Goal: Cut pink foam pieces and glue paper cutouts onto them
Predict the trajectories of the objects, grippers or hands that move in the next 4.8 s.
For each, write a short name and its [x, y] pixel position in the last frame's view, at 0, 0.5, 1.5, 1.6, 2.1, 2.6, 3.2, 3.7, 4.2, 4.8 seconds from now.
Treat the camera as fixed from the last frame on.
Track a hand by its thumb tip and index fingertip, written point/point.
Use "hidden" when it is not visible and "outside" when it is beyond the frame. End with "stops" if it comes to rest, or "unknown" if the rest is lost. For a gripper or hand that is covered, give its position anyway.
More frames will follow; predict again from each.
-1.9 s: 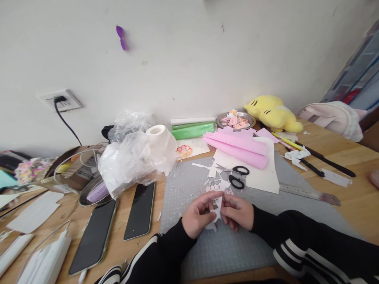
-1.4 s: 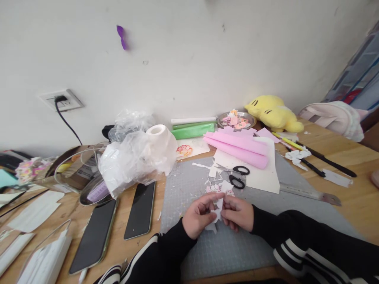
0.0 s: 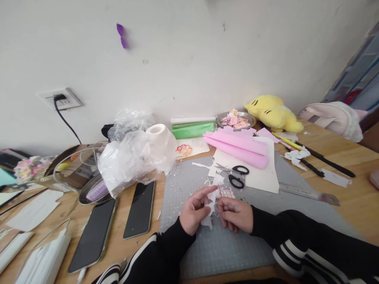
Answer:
left hand: [215, 209]/[216, 188] [219, 215]/[223, 196] [219, 216]/[224, 197] [219, 216]/[225, 196] [218, 214]/[222, 194] [217, 213]/[220, 191] [216, 212]/[218, 188] [216, 210]/[214, 185] [217, 212]/[216, 186] [221, 214]/[219, 188]
right hand: [224, 217]/[222, 214] [222, 213]/[218, 210] [221, 213]/[219, 211] [221, 214]/[219, 211] [221, 212]/[221, 211] [221, 207]/[222, 207] [224, 195]/[227, 197] [219, 207]/[219, 206] [226, 199]/[228, 202] [225, 214]/[224, 214]

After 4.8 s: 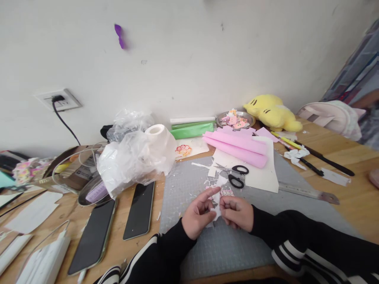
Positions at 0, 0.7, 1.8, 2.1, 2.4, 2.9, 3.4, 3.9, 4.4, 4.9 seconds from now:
white paper scrap: [217, 207] [215, 207] [213, 213] [216, 216] [216, 216] [215, 215] [216, 215] [220, 216] [215, 215] [217, 212]
left hand: [221, 214]/[219, 188] [220, 212]/[218, 187] [220, 211]/[217, 189] [222, 212]/[218, 189] [222, 213]/[218, 190] [220, 213]/[218, 189] [221, 220]/[224, 194] [222, 226]/[227, 198] [219, 216]/[220, 190] [218, 218]/[223, 195]
right hand: [225, 214]/[224, 214] [223, 200]/[229, 202] [220, 214]/[221, 212] [223, 214]/[223, 212] [224, 210]/[223, 209] [220, 202]/[221, 201] [223, 207]/[227, 213] [223, 215]/[226, 226] [225, 214]/[224, 215] [220, 213]/[223, 217]

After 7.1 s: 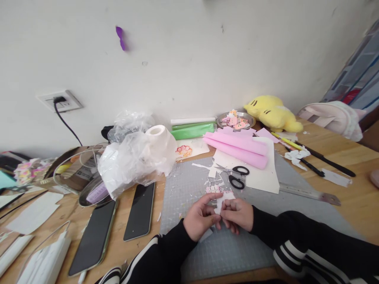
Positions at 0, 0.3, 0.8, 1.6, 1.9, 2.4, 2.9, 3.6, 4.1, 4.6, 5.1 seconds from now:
white paper scrap: [219, 204] [220, 203] [219, 198] [222, 198] [220, 195] [222, 197] [222, 202] [219, 195] [186, 175] [196, 175] [196, 175]
left hand: [225, 218]/[222, 196] [223, 215]/[220, 196] [220, 209]/[218, 194] [219, 207]/[220, 198] [219, 206]/[217, 192] [223, 212]/[220, 192] [224, 214]/[223, 196] [220, 211]/[219, 189] [190, 192]/[191, 177] [207, 202]/[212, 194] [211, 208]/[220, 198]
right hand: [220, 215]/[222, 217] [222, 215]/[222, 216] [224, 210]/[223, 211] [227, 208]/[227, 209] [222, 208]/[223, 209] [220, 213]/[223, 213] [217, 211]/[224, 218] [220, 211]/[223, 214] [222, 199]/[226, 206] [219, 193]/[216, 195] [221, 195]/[215, 195]

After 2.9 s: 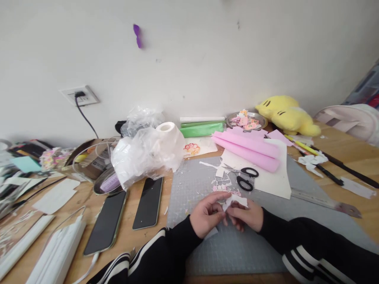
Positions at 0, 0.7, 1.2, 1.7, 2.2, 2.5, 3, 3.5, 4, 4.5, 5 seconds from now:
white paper scrap: [231, 202] [228, 195] [195, 173] [204, 173] stops
pink foam sheet: [248, 148] [248, 148] [248, 148] [248, 148] [248, 148] [248, 148] [248, 148] [248, 148] [248, 149] [247, 148] [244, 155]
pink and white grid paper cutout: [220, 188] [220, 188] [220, 188] [224, 190] [222, 190] [222, 192] [225, 190] [225, 192] stops
left hand: [232, 215]/[232, 196] [228, 211]/[227, 189] [198, 190]/[199, 176] [214, 201]/[219, 194] [218, 208]/[228, 198] [219, 209]/[229, 198] [219, 207]/[227, 197] [218, 207]/[225, 195] [216, 206]/[225, 192] [213, 201]/[220, 191] [212, 196]/[220, 191]
right hand: [225, 211]/[232, 218] [228, 211]/[230, 214] [230, 199]/[234, 206] [227, 193]/[224, 195] [228, 195]/[222, 195] [227, 196]/[222, 194] [234, 198]/[225, 201] [234, 201]/[219, 195] [260, 167]/[264, 154] [265, 162]/[267, 164] [255, 165]/[257, 162]

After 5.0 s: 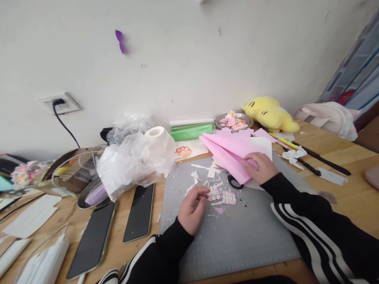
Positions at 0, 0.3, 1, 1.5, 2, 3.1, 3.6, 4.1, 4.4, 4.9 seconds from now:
pink foam sheet: [232, 154] [234, 154] [221, 161] [220, 161] [222, 162] [220, 165] [217, 169] [213, 164] stops
left hand: [204, 197]/[211, 192] [204, 197]/[211, 194] [199, 192]/[200, 179] [199, 193]/[201, 182] [191, 185]/[190, 173] [203, 192]/[199, 192] [207, 200]/[208, 192] [200, 193]/[199, 179] [201, 195]/[201, 181] [203, 204]/[207, 186]
right hand: [243, 163]/[245, 160] [254, 154]/[259, 145] [236, 189]/[232, 196] [232, 178]/[225, 172] [229, 199]/[217, 184] [229, 194]/[219, 180] [239, 188]/[235, 167] [249, 168]/[240, 156] [246, 170]/[248, 174] [232, 184]/[227, 174]

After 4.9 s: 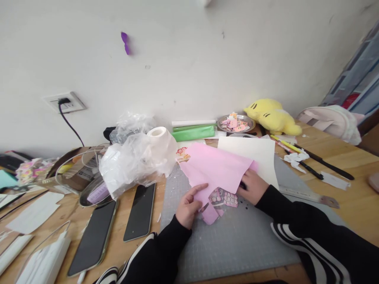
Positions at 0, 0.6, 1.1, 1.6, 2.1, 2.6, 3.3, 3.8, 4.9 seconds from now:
pink and white grid paper cutout: [216, 197] [214, 196] [219, 201] [222, 211] [221, 207] [203, 186] stops
black-handled scissors: [242, 184] hidden hidden hidden hidden hidden hidden [241, 186] [250, 193]
left hand: [204, 205]/[207, 187] [201, 202]/[204, 184] [201, 202]/[204, 185] [200, 202]/[204, 187] [203, 190]/[200, 188] [203, 198]/[196, 180] [204, 199]/[202, 185] stops
right hand: [233, 186]/[228, 175] [217, 205]/[214, 186] [223, 208]/[221, 195] [231, 219]/[224, 205] [232, 214]/[223, 198] [210, 190]/[205, 180] [213, 186]/[207, 176] [241, 187]/[240, 183] [254, 198]/[250, 189]

